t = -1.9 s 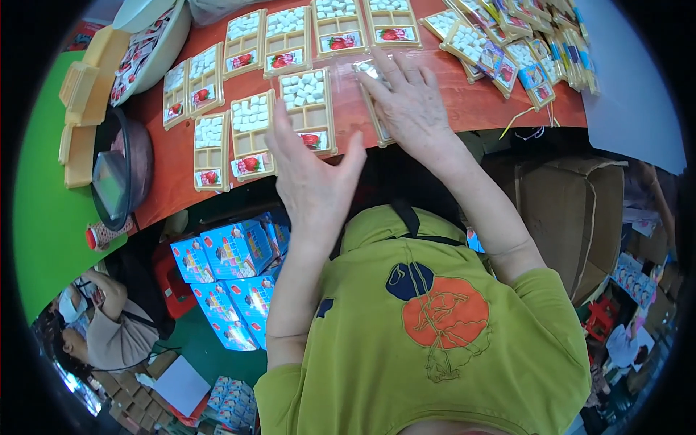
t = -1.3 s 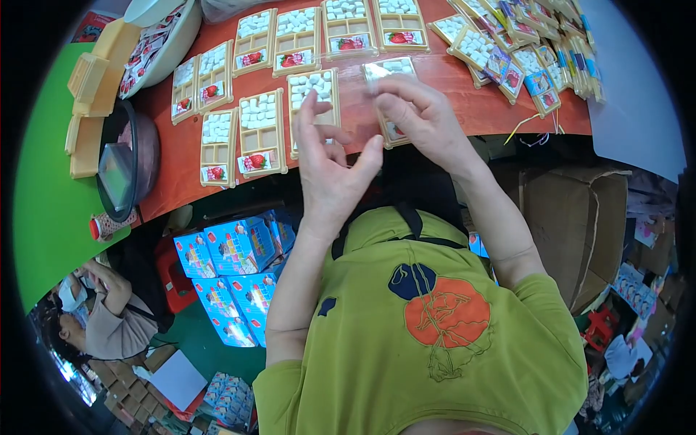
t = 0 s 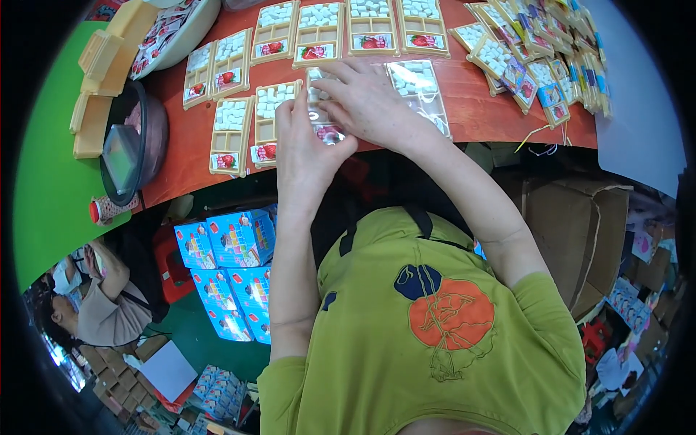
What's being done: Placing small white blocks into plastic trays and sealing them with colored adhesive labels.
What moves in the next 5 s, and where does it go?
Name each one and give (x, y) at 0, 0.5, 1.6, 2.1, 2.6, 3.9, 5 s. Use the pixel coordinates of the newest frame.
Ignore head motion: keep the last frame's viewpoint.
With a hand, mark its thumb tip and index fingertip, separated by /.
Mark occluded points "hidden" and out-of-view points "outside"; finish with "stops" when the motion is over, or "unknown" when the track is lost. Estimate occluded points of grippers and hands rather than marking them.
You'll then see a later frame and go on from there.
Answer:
tan tray of white blocks: (329, 107) (324, 110) (375, 107) (385, 100) (383, 90) (366, 93) (366, 93)
stack of clear plastic lids: (122, 156) (122, 156) (122, 156) (122, 156) (122, 156) (105, 167) (116, 148)
clear plastic lid: (329, 107) (325, 109) (374, 107) (384, 100) (383, 90) (366, 92) (366, 92)
left hand: (354, 135)/(304, 92) (303, 161)/(291, 142) (379, 137)/(373, 104) (388, 127)/(392, 97) (407, 134)/(402, 105) (125, 145)/(124, 141) (144, 146)/(130, 159)
right hand: (329, 103)/(321, 82) (332, 99)/(318, 78) (382, 101)/(384, 84) (392, 89)/(393, 72) (407, 77)/(404, 65) (330, 112)/(315, 103) (349, 114)/(335, 104)

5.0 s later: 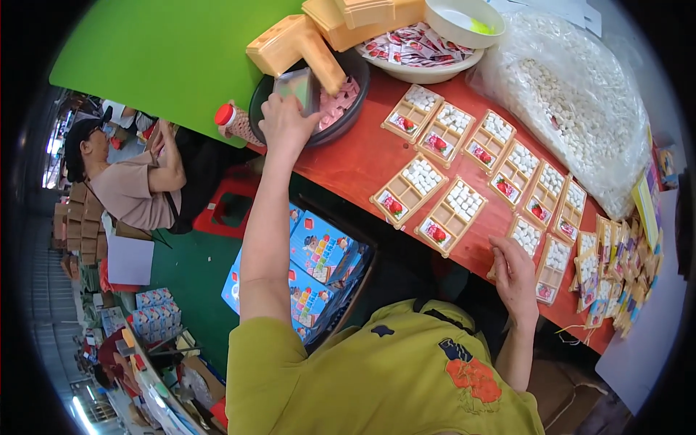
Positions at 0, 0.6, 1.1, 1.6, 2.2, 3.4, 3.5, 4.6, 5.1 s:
stack of clear plastic lids: (295, 91) (291, 82) (275, 83) (341, 171) (350, 186) (427, 287) (418, 288) (431, 265) (452, 294)
left hand: (319, 115)/(296, 111) (302, 96)/(291, 97) (271, 101)/(265, 107) (327, 206)/(323, 206) (359, 243)/(333, 212) (449, 308)/(443, 262) (441, 305)/(437, 269) (431, 287)/(443, 260) (452, 312)/(459, 293)
right hand: (498, 254)/(496, 240) (486, 254)/(479, 245) (426, 219)/(412, 205) (361, 170)/(345, 149) (418, 169)/(390, 174) (445, 305)/(441, 301) (437, 306)/(433, 302) (421, 299)/(415, 294) (441, 314)/(432, 309)

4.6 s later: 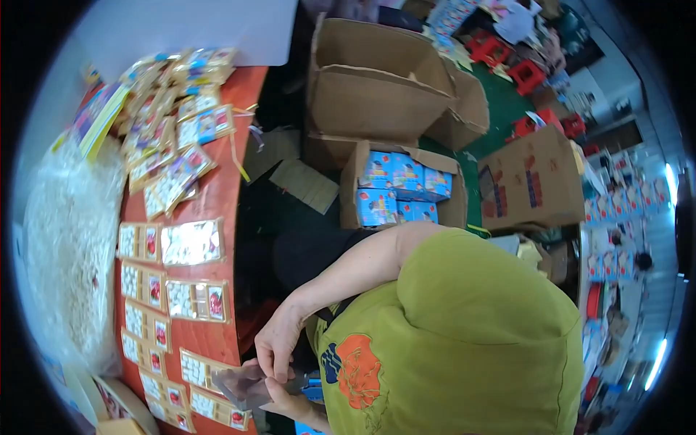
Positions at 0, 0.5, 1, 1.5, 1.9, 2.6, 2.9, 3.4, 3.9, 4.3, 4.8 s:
tan tray of white blocks: (209, 374) (209, 374) (209, 374) (209, 374) (209, 374) (209, 374) (209, 374) (211, 371) (212, 366) (209, 355) (207, 349)
stack of clear plastic lids: (252, 386) (261, 362) (245, 354) (258, 373) (279, 366) (274, 403) (248, 425) (256, 404) (266, 408) (261, 387) (258, 391)
clear plastic lid: hidden hidden hidden (256, 311) (246, 333) (234, 365) (209, 375) (211, 370) (212, 367) (209, 355) (207, 350)
left hand: (268, 378)/(246, 363) (274, 359)/(262, 339) (246, 355)/(236, 343) (246, 387)/(234, 349) (268, 408)/(244, 360) (288, 400)/(248, 386) (246, 423)/(224, 409) (257, 389)/(233, 406) (261, 398)/(245, 404) (264, 375)/(235, 388) (252, 389)/(237, 380)
right hand: (283, 384)/(285, 383) (281, 367)/(285, 370) (259, 344)/(261, 341) (247, 295)/(249, 291) (246, 299)/(239, 298) (256, 350)/(250, 345) (209, 365)/(216, 359) (211, 361)/(192, 346) (216, 381)/(196, 379) (219, 369)/(198, 369) (221, 363)/(201, 366)

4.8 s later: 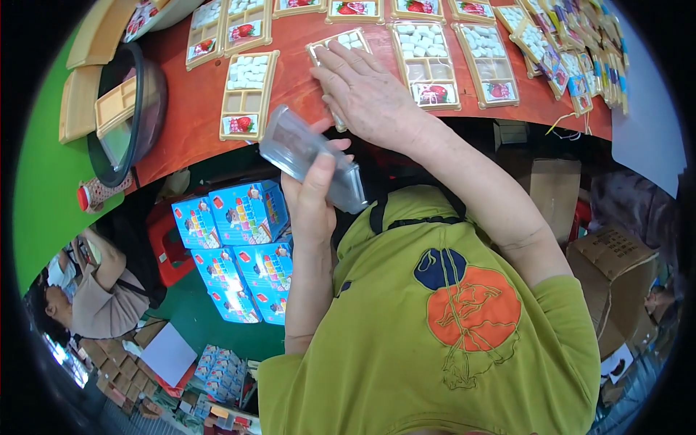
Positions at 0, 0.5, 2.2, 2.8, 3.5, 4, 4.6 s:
tan tray of white blocks: (247, 95) (247, 95) (244, 100) (224, 108) stops
stack of clear plastic lids: (312, 159) (299, 179) (217, 151) (207, 170) (308, 105) (408, 81) (477, 70)
clear plastic lid: hidden hidden (243, 100) (224, 108) stops
left hand: (325, 155)/(311, 123) (279, 181)/(318, 151) (217, 135)/(229, 118) (200, 153)/(203, 142) (299, 96)/(325, 78) (426, 60)/(414, 60) (491, 81)/(476, 47)
right hand: (329, 96)/(318, 67) (324, 216)/(335, 214) (245, 83)/(248, 68) (220, 100)/(208, 81) (333, 147)/(329, 140) (432, 111)/(420, 107) (531, 88)/(527, 92)

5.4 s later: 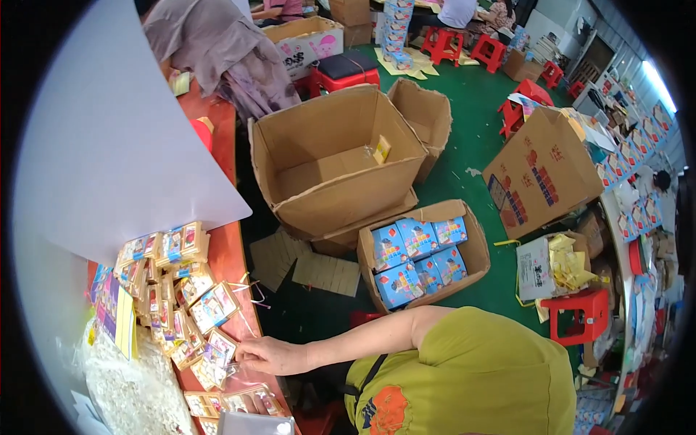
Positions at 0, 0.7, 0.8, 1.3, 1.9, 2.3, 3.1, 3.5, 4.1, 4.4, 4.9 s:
tan tray of white blocks: (251, 402) (251, 402) (251, 402) (251, 402) (251, 402) (251, 402) (251, 402) (251, 412) (245, 433) stops
stack of clear plastic lids: (256, 425) (234, 428) outside outside outside outside outside outside outside outside outside
clear plastic lid: (241, 375) (236, 394) (234, 403) (218, 400) (205, 398) (207, 391) stops
left hand: outside/(233, 404) outside/(214, 412) outside/(221, 416) outside outside outside outside outside outside outside outside
right hand: (245, 361)/(245, 355) (251, 410)/(215, 374) (257, 420)/(210, 382) outside/(226, 426) (211, 400)/(182, 384) (215, 407)/(199, 386) (207, 403)/(196, 390) (239, 423)/(229, 416) outside outside (216, 420)/(219, 415)

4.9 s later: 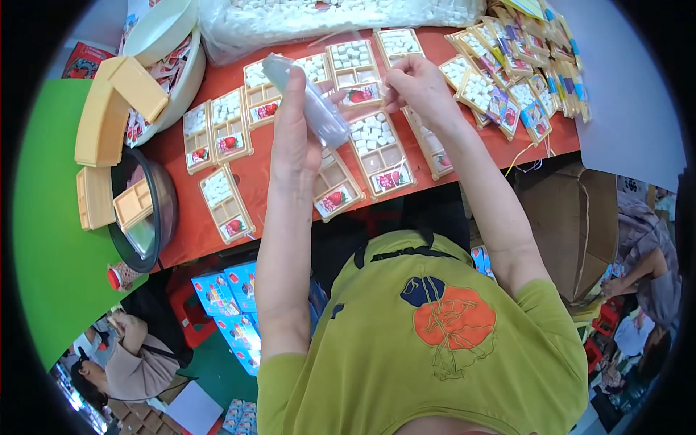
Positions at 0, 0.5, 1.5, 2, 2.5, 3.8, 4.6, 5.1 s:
stack of clear plastic lids: (308, 102) (306, 92) (286, 115) (300, 139) (299, 139) (258, 127) (267, 136) (261, 145)
clear plastic lid: (350, 65) (342, 57) (351, 71) (349, 80) (348, 81) (354, 71) stops
left hand: (293, 73)/(317, 81) (293, 62)/(310, 71) (274, 89)/(289, 90) (283, 111)/(311, 114) (279, 111)/(313, 114) (241, 101)/(266, 103) (254, 112)/(271, 109) (244, 120)/(267, 117)
right hand: (387, 71)/(393, 77) (382, 61)/(379, 49) (345, 62)/(346, 48) (336, 69)/(331, 51) (336, 69)/(336, 59) (334, 87)/(334, 96) (327, 86)/(332, 93) (319, 85)/(321, 73)

